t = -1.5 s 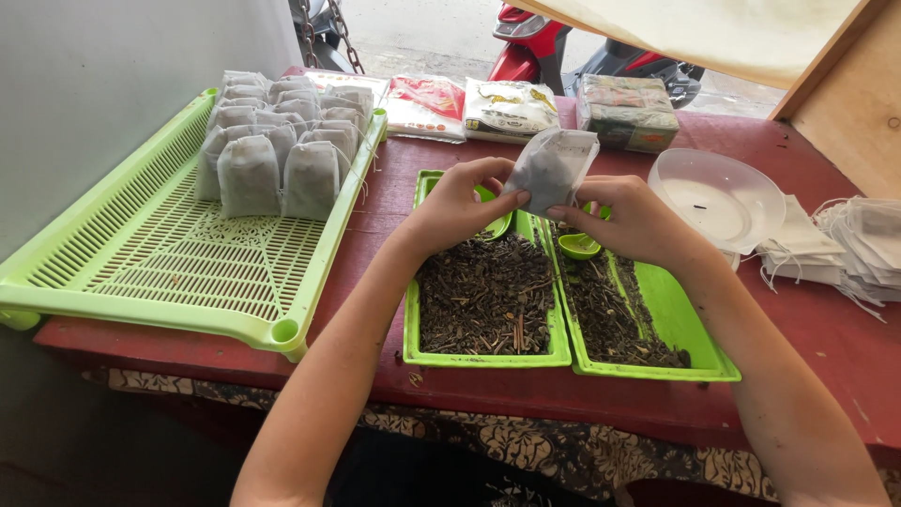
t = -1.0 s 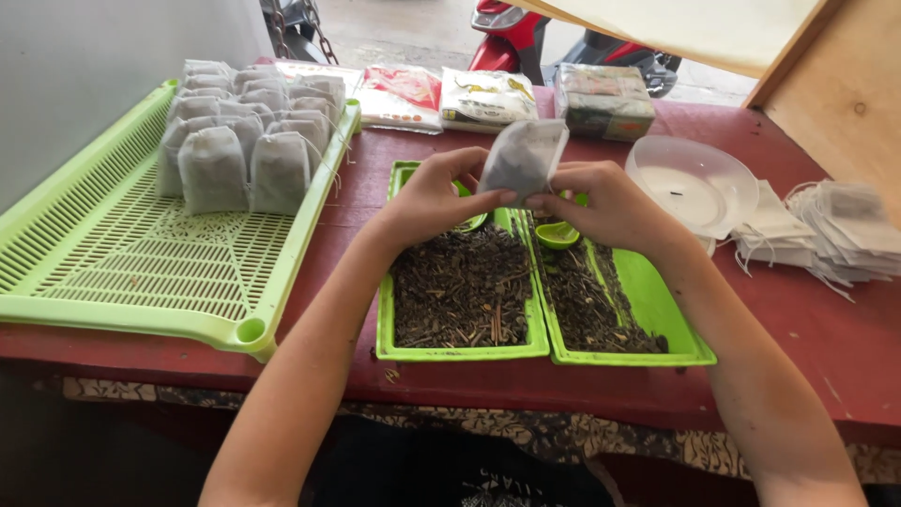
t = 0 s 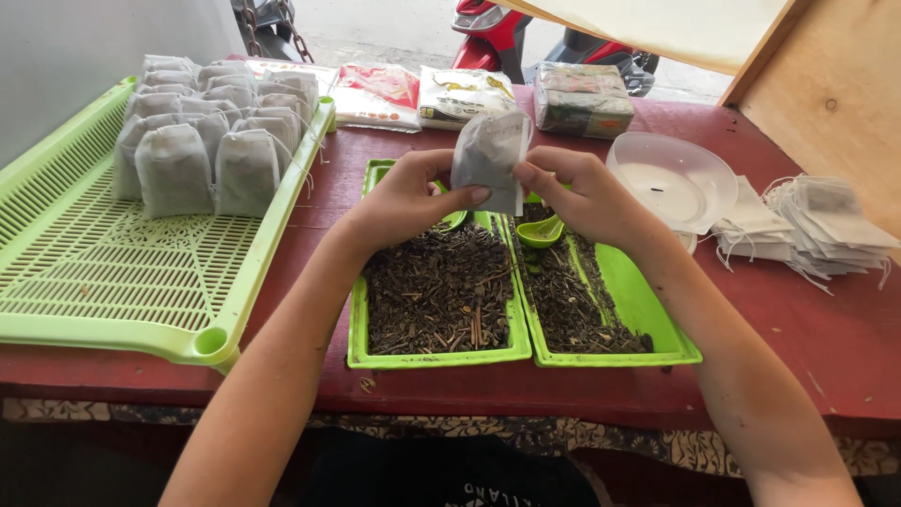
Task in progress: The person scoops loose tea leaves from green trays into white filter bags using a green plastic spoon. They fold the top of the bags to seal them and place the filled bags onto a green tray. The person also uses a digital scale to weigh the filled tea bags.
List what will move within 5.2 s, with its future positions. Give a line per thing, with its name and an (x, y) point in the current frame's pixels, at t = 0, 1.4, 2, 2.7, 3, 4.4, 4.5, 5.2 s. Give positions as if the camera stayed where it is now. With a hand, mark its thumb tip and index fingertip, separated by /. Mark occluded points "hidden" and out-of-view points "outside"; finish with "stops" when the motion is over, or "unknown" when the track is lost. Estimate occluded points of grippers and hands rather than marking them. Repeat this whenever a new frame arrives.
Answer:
filled white tea bag: (491, 162) (503, 185) (494, 195) (492, 186) (488, 182) (505, 164) (504, 168) (534, 160)
left hand: (492, 190)/(490, 181) (494, 190)/(493, 171) (498, 183)/(497, 158) (483, 171)/(485, 163) (478, 169)/(480, 154) (491, 182)/(490, 168) (488, 182)/(487, 173) (515, 167)/(509, 171)
right hand: (518, 168)/(520, 192) (514, 173)/(525, 143) (517, 166)/(516, 161) (530, 149)/(523, 158) (496, 217)/(499, 194) (508, 182)/(519, 178) (513, 184)/(521, 186) (539, 166)/(552, 169)

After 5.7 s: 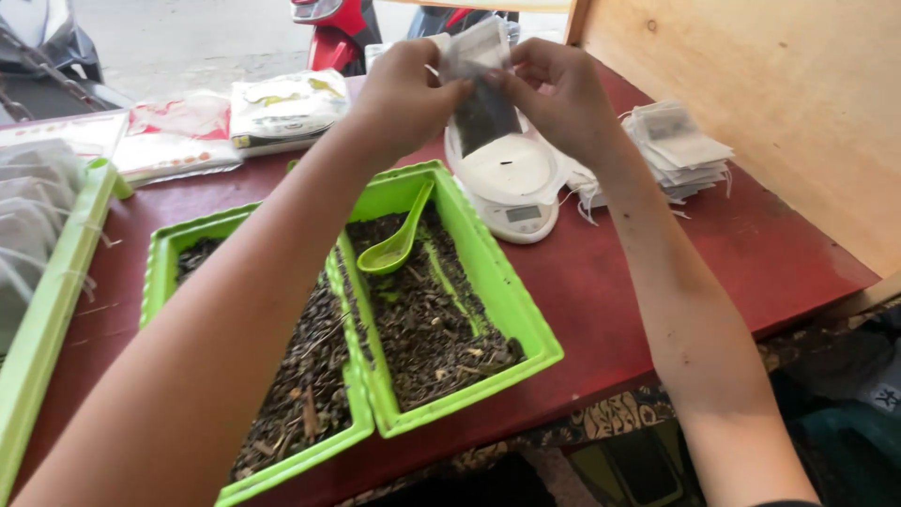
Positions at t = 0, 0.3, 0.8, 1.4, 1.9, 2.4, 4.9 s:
filled white tea bag: (480, 87) (509, 119) (499, 121) (493, 114) stops
left hand: (471, 83)/(455, 87) (500, 98)/(477, 110) (489, 109)/(471, 115) (488, 108)/(462, 107) (475, 90)/(446, 95) (461, 98)/(439, 108) (479, 92)/(452, 90)
right hand: (486, 79)/(494, 77) (508, 99)/(520, 106) (506, 109)/(511, 106) (514, 102)/(510, 93) (516, 94)/(517, 98) (523, 94)/(522, 96) unknown

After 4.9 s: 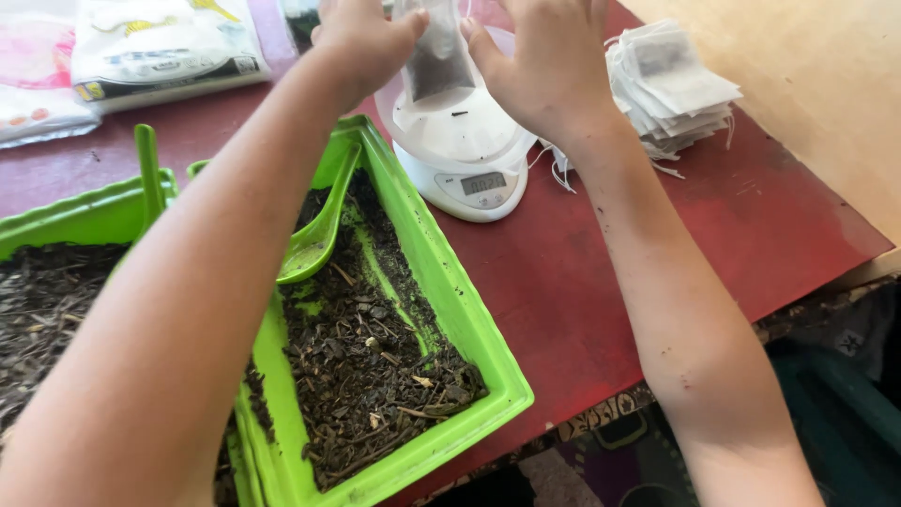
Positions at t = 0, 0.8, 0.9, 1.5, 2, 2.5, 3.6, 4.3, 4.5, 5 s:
filled white tea bag: (438, 45) (443, 14) (434, 4) (319, 190) (245, 260) (224, 286) (198, 316) (176, 316) (193, 325) (198, 312)
left hand: (425, 15)/(389, 12) outside outside (303, 119)/(279, 73) (190, 219)/(189, 181) (183, 236)/(170, 204) (193, 250)/(193, 224) (138, 266)/(131, 240) (165, 309)/(142, 266) (182, 297)/(127, 195)

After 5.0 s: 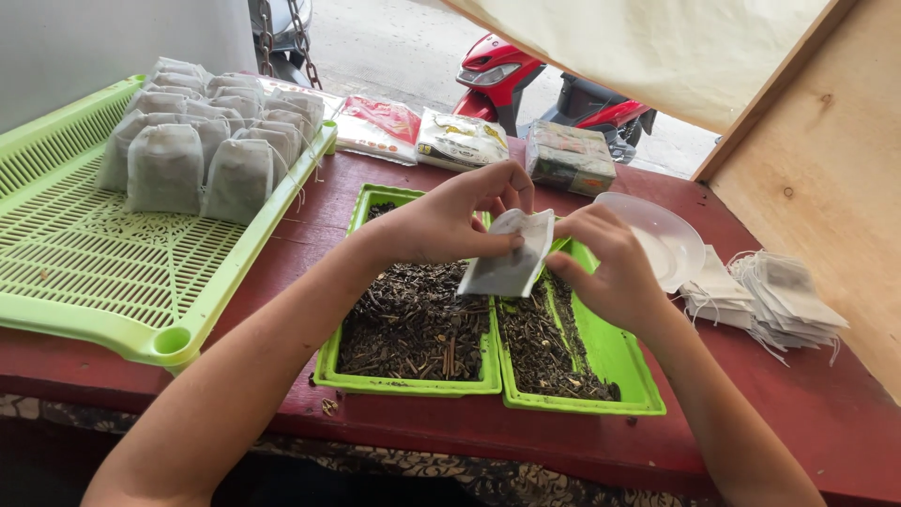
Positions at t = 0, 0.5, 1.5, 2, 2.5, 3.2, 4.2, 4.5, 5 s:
filled white tea bag: (510, 253) (519, 250) (547, 221) (547, 213) (551, 210) (549, 208) (548, 214) (551, 211) (555, 218)
left hand: (521, 241)/(525, 194) (530, 233)/(531, 195) (541, 257)/(533, 246) (544, 247)/(535, 238) (548, 247)/(539, 240) (545, 248)/(538, 239) (545, 252)/(532, 243) (544, 246)/(532, 244) (543, 248)/(537, 250)
right hand: (546, 258)/(543, 242) (530, 274)/(529, 270) (555, 242)/(545, 243) (552, 244)/(542, 251) (552, 244)/(552, 256) (549, 243)/(550, 261) (548, 245)/(549, 256) (550, 241)/(559, 261) (548, 253)/(552, 269)

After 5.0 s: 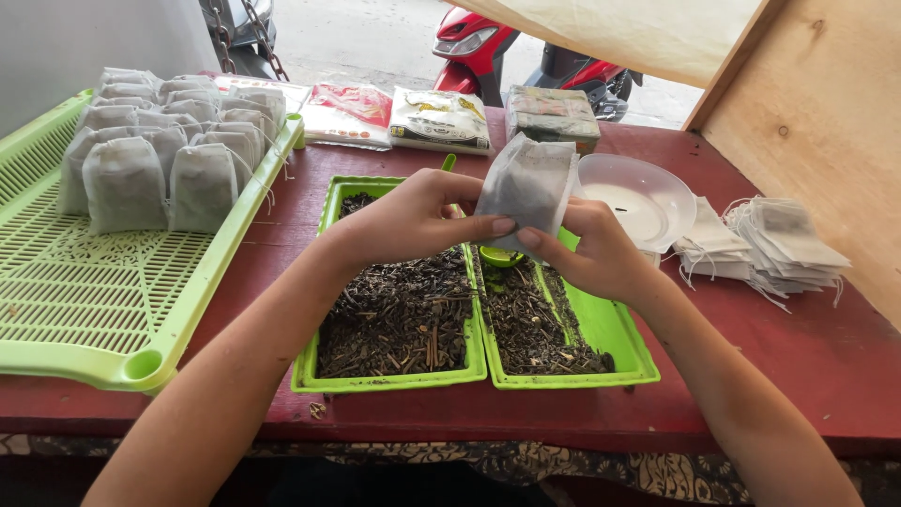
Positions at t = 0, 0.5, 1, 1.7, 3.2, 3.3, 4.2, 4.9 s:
left hand: (515, 226)/(512, 228) (514, 218)/(504, 218) (513, 216)/(500, 212) (510, 214)/(497, 209) (503, 209)/(500, 208) (503, 210)/(502, 208) (518, 231)/(504, 227) (520, 239)/(511, 232)
right hand: (526, 229)/(533, 245) (524, 228)/(532, 241) (518, 231)/(528, 241) (519, 232)/(525, 239) (520, 227)/(527, 237) (519, 224)/(524, 239) (529, 214)/(529, 228) (531, 211)/(535, 224)

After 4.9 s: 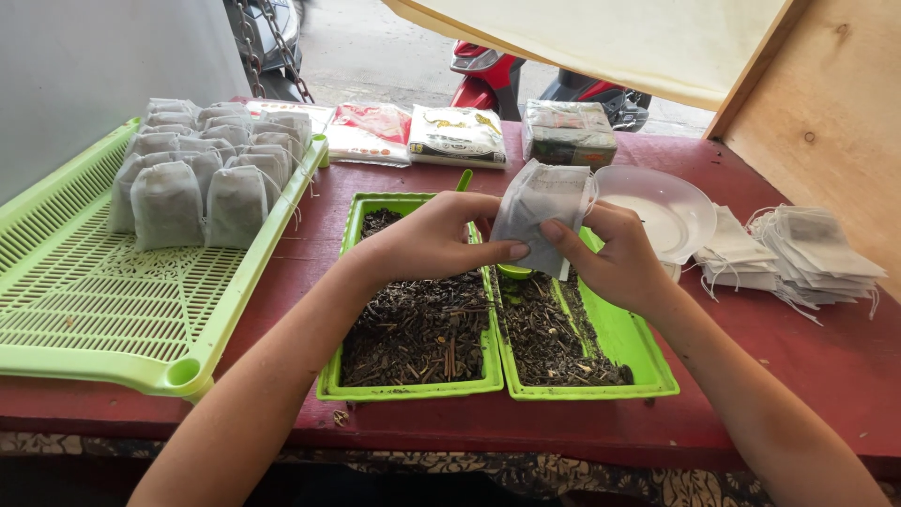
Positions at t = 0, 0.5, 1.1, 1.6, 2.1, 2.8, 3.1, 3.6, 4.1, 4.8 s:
filled white tea bag: (542, 217) (538, 227) (527, 224) (522, 222) (523, 224) (523, 229) (522, 226) (520, 219) (528, 192) (538, 180)
left hand: (534, 251)/(526, 245) (525, 230)/(523, 215) (525, 228)/(513, 210) (527, 231)/(516, 215) (521, 228)/(514, 214) (519, 233)/(511, 218) (519, 231)/(508, 216) (518, 226)/(506, 212) (527, 227)/(521, 206) (518, 214)/(520, 224)
right hand: (546, 223)/(550, 236) (540, 231)/(543, 234) (537, 237)/(538, 231) (533, 228)/(546, 239) (539, 230)/(544, 237) (538, 232)/(544, 237) (536, 234)/(541, 236) (529, 244)/(531, 241) (528, 238)/(533, 250) (534, 239)/(538, 251)

